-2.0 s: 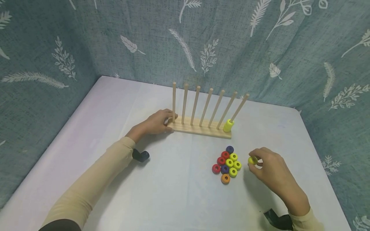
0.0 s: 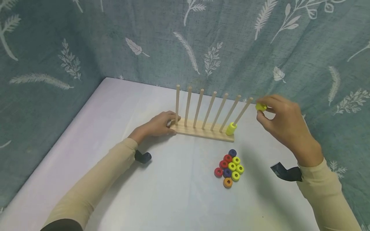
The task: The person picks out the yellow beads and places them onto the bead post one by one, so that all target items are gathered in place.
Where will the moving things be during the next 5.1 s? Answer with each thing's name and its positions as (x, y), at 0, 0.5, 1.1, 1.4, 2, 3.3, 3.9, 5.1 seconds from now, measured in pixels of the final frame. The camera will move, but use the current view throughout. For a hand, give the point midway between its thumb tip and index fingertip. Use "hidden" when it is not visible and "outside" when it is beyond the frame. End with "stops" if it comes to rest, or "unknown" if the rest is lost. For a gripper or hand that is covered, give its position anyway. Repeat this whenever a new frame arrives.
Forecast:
yellow bead: (261, 107) (255, 99) (251, 98) (234, 123) stops
right hand: (253, 109) (247, 100) (244, 98) (244, 100) (250, 106) (238, 155) (233, 166) (236, 168)

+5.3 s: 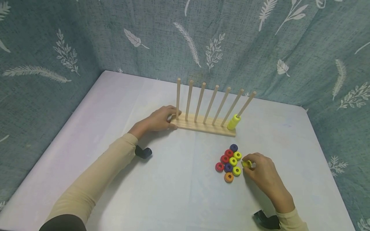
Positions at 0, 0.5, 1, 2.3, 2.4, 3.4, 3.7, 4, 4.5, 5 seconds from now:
yellow bead: (247, 164) (249, 163) (257, 151) (274, 114) (273, 110) (261, 91) (257, 92) (256, 92) (238, 115) (238, 115)
right hand: (239, 164) (240, 163) (249, 152) (265, 115) (265, 112) (253, 93) (249, 94) (247, 94) (248, 97) (256, 103)

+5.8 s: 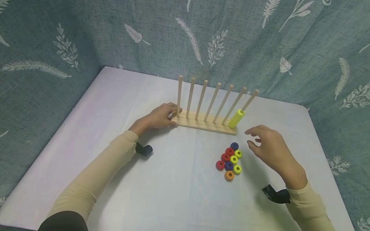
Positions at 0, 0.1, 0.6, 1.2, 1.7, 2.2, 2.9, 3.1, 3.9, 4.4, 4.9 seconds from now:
yellow bead: (238, 154) (238, 154) (238, 153) (239, 155) (241, 155) (245, 152) (260, 132) (264, 126) (266, 105) (265, 95) (260, 90)
right hand: (242, 138) (239, 141) (232, 152) (232, 157) (232, 157) (237, 152) (252, 133) (256, 127) (259, 107) (258, 97) (254, 92)

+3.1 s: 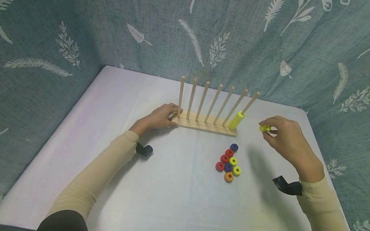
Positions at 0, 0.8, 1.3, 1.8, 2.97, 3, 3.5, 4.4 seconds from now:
yellow bead: (265, 128) (268, 107) (267, 98) (262, 93) (258, 95) (258, 95) (244, 112) (244, 112)
right hand: (256, 129) (260, 110) (260, 99) (256, 94) (250, 96) (250, 96) (253, 97) (257, 120)

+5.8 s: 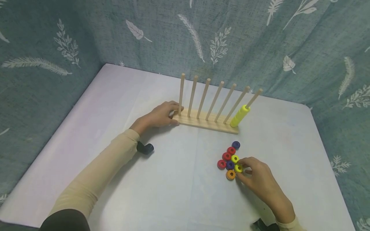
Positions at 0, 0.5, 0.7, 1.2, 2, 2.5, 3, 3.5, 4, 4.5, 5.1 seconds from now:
yellow bead: (238, 168) (238, 169) (238, 169) (240, 169) (253, 155) (260, 141) (268, 126) (271, 113) (271, 97) (265, 89) (262, 90)
right hand: (231, 169) (231, 170) (231, 169) (231, 170) (245, 156) (252, 142) (259, 127) (262, 114) (263, 100) (257, 91) (254, 92)

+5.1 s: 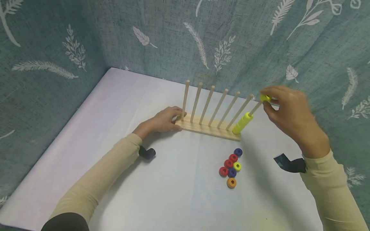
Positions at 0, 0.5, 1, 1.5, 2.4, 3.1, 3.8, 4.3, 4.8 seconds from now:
yellow bead: (265, 98) (252, 113) stops
yellow bead: (237, 166) (237, 166) (237, 166) (237, 166) (237, 166) (237, 166) (243, 167) (249, 164) (260, 152)
right hand: (258, 100) (260, 101) (269, 111) (263, 127) (234, 164) (231, 167) (233, 166) (240, 164) (252, 153)

